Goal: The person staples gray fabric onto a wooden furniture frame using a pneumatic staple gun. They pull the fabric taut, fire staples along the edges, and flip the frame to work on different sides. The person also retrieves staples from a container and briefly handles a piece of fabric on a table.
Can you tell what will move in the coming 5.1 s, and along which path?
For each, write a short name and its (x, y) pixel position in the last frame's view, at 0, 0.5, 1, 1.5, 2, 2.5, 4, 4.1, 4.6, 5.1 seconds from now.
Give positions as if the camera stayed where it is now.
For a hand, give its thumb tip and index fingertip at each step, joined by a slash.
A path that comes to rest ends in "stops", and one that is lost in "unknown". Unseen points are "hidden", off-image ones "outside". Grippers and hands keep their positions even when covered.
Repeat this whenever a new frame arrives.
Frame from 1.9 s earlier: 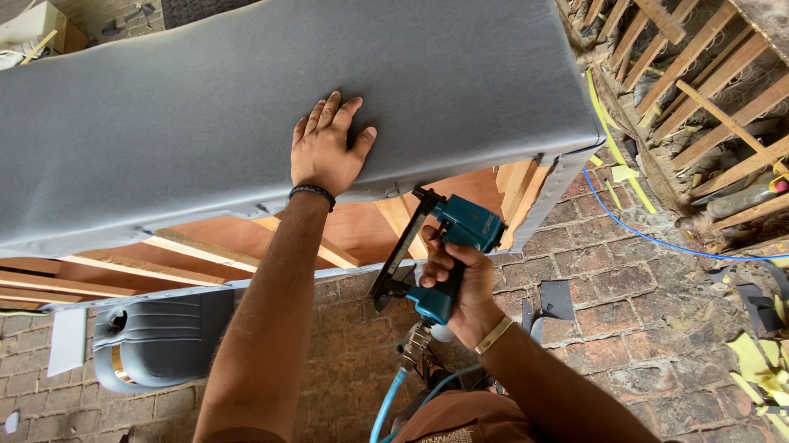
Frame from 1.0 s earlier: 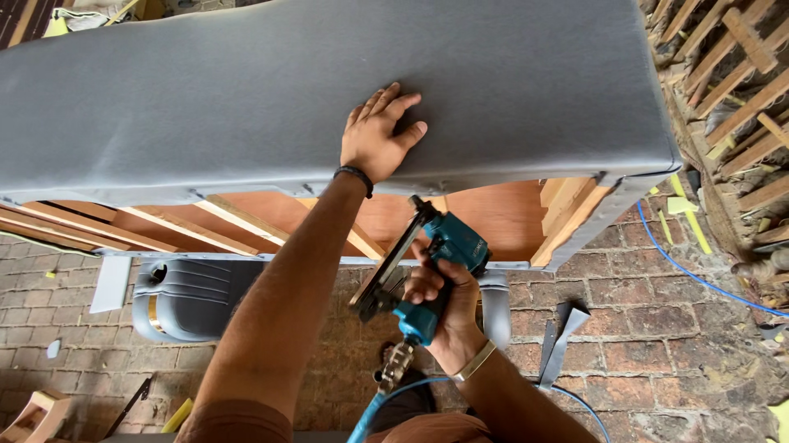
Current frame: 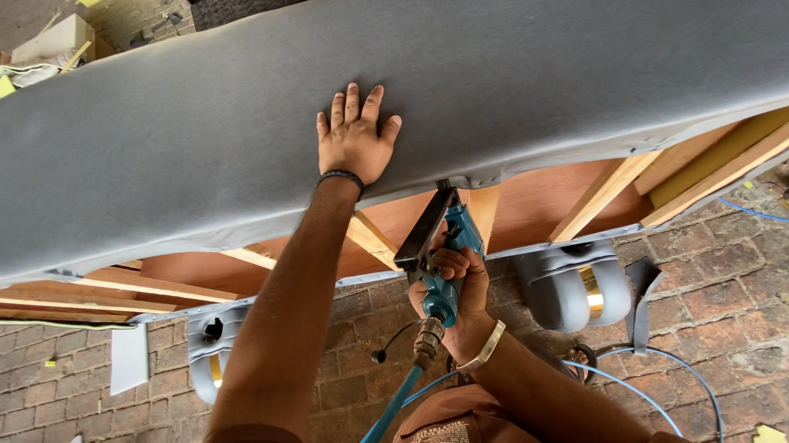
teal pneumatic staple gun: (444, 249) (394, 254) (363, 265) (313, 288) (266, 276) (240, 286) (238, 290) (240, 292) (310, 284) (303, 271)
left hand: (395, 118)/(375, 87) (363, 102)/(375, 91) (259, 162)/(258, 145) (236, 173)/(219, 141) (240, 177)/(227, 143) (203, 168)/(219, 155) (159, 166)/(188, 163) (155, 166)/(183, 162) (211, 188)/(213, 169) (231, 199)/(229, 171)
right hand: (463, 248)/(448, 237) (411, 253)/(404, 254) (373, 258)/(355, 250) (328, 287)/(313, 276) (283, 276)/(266, 265) (260, 283)/(248, 282) (218, 292)/(225, 287) (224, 297)/(235, 290) (318, 308)/(308, 258) (290, 288)/(313, 258)

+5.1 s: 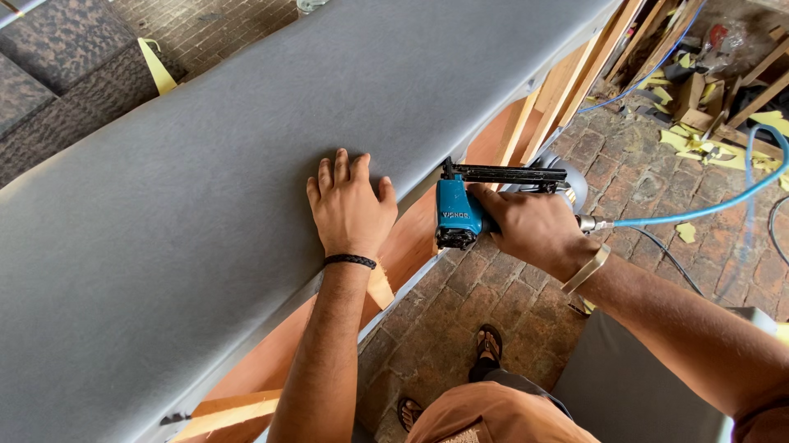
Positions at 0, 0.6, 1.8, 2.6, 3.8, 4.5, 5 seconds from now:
teal pneumatic staple gun: (483, 204) (480, 215) (431, 276) (372, 337) outside outside outside
left hand: (382, 179)/(361, 157) (385, 182)/(364, 158) (305, 217)/(311, 207) (183, 299)/(131, 283) outside outside outside
right hand: (484, 224)/(479, 192) (496, 227)/(486, 204) (425, 271)/(422, 275) (389, 326)/(355, 322) outside outside outside

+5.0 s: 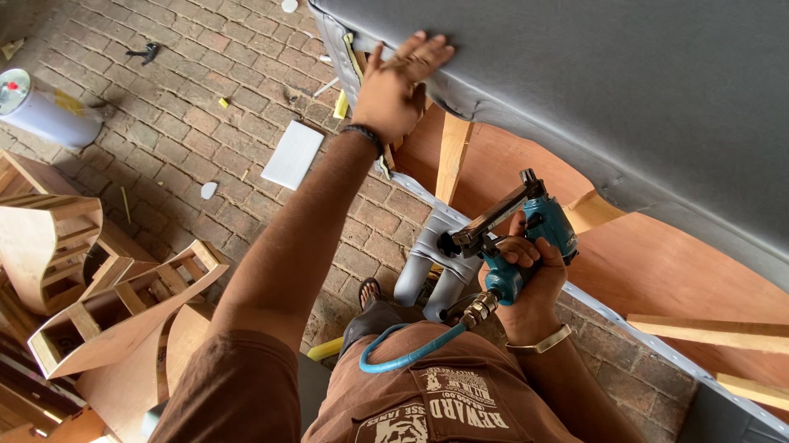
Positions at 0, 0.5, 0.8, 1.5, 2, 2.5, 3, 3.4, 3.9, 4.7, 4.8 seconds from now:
teal pneumatic staple gun: (520, 241) (461, 211) (416, 200) (395, 196) (392, 219) (414, 345) (459, 388) (500, 441) outside outside outside
left hand: (416, 82)/(454, 51) (369, 43)/outside (363, 50)/(380, 6) (354, 39)/(366, 21) (357, 53)/(367, 23) (368, 66)/(367, 24) (502, 173)/(538, 117) (671, 239)/(751, 197) outside outside outside
right hand: (540, 240)/(522, 215) (473, 210)/(467, 191) (407, 198)/(414, 195) (378, 204)/(387, 208) (374, 226)/(385, 227) (391, 343)/(405, 351) (434, 382)/(444, 390) (474, 438)/(485, 441) outside outside outside

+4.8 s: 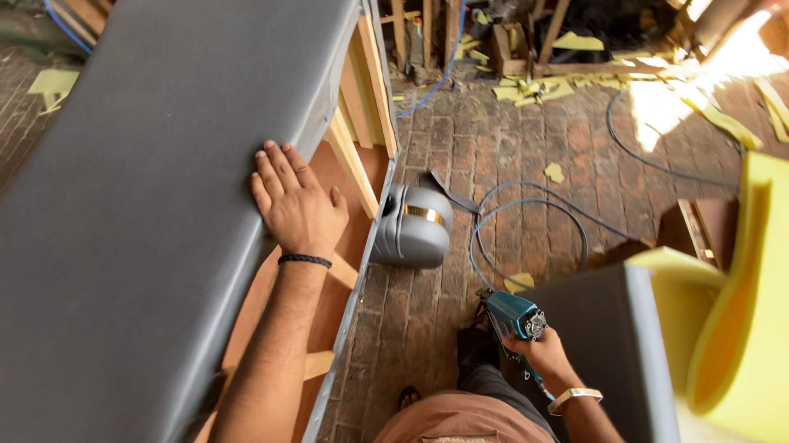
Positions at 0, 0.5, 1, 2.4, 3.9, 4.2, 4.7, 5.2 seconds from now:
teal pneumatic staple gun: (514, 317) (530, 199) (543, 134) outside hidden hidden hidden hidden
left hand: (331, 188)/(284, 145) (366, 93)/(327, 46) outside outside (473, 68)/(454, 82) (470, 111)/(455, 128) (464, 129)/(454, 149) (453, 121)/(446, 141)
right hand: (506, 342)/(510, 333) (533, 221)/(532, 217) (546, 151)/(547, 149) outside (489, 55)/(470, 67) (475, 86)/(457, 99) (453, 99)/(439, 115) (427, 104)/(418, 120)

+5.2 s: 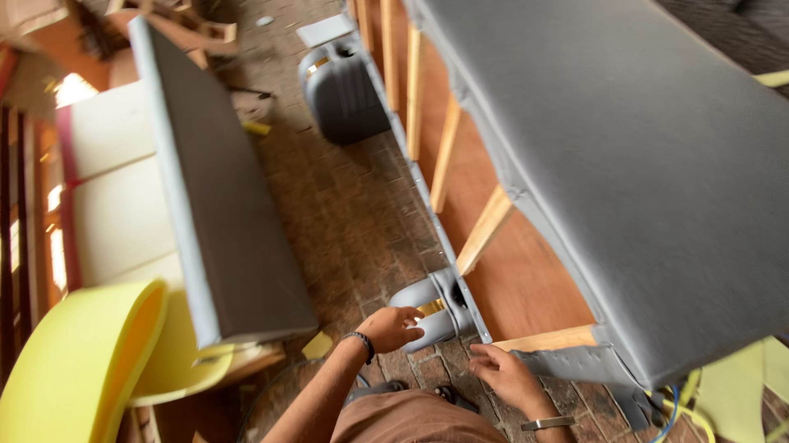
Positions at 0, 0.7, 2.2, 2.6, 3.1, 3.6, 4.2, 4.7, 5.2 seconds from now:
wooden furniture frame with gray fabric: (573, 172) (573, 172) (573, 172) (573, 172) (477, 65) (469, 109) (471, 60) (447, 23) (450, 55)
left hand: (419, 333)/(417, 317) (348, 299)/(347, 289) (361, 87)/(366, 90) (389, 31)/(390, 38) (376, 39)/(390, 48) (390, 53)/(405, 50) (370, 28)/(382, 35) outside outside/(445, 20)
right hand: (471, 366)/(472, 349) (408, 270)/(403, 267) (414, 94)/(428, 95) (413, 101)/(423, 102) (430, 181)/(438, 190) (461, 200)/(469, 200) (480, 178)/(475, 177) (559, 81)/(556, 111) (581, 90)/(575, 123)

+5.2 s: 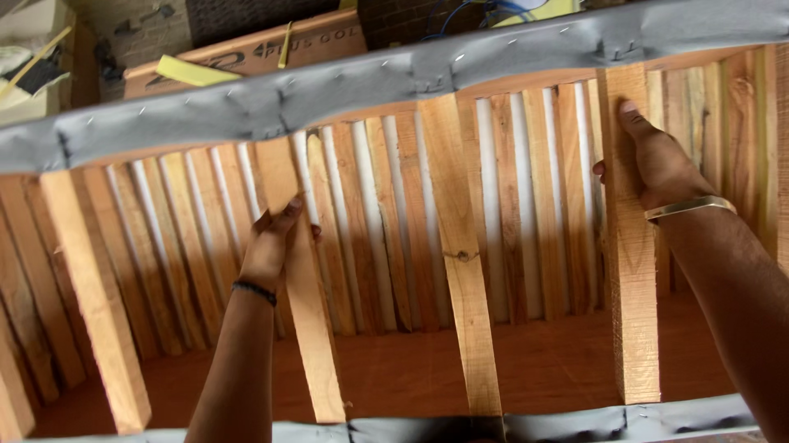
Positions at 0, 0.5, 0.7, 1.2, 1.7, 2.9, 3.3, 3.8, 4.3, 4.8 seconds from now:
wooden furniture frame with gray fabric: (413, 240) (391, 235) (397, 222) (409, 211) (405, 209) (431, 185) (479, 219) (477, 238) (469, 244) (475, 245)
left hand: (297, 204)/(305, 206) (344, 239)/(347, 248) (348, 225)/(350, 239) (343, 217)/(344, 228) (354, 223)/(301, 209) (358, 246)/(304, 204) (486, 311)/(449, 278) (490, 278)/(463, 276) (493, 305)/(457, 293) (492, 309)/(459, 307)
right hand: (624, 104)/(610, 118) (583, 118)/(591, 116) (585, 105)/(597, 115) (580, 101)/(623, 88) (576, 121)/(634, 68) (521, 338)/(547, 308) (616, 336)/(657, 308) (625, 309)/(645, 314) (617, 315)/(650, 308) (614, 313)/(661, 297)

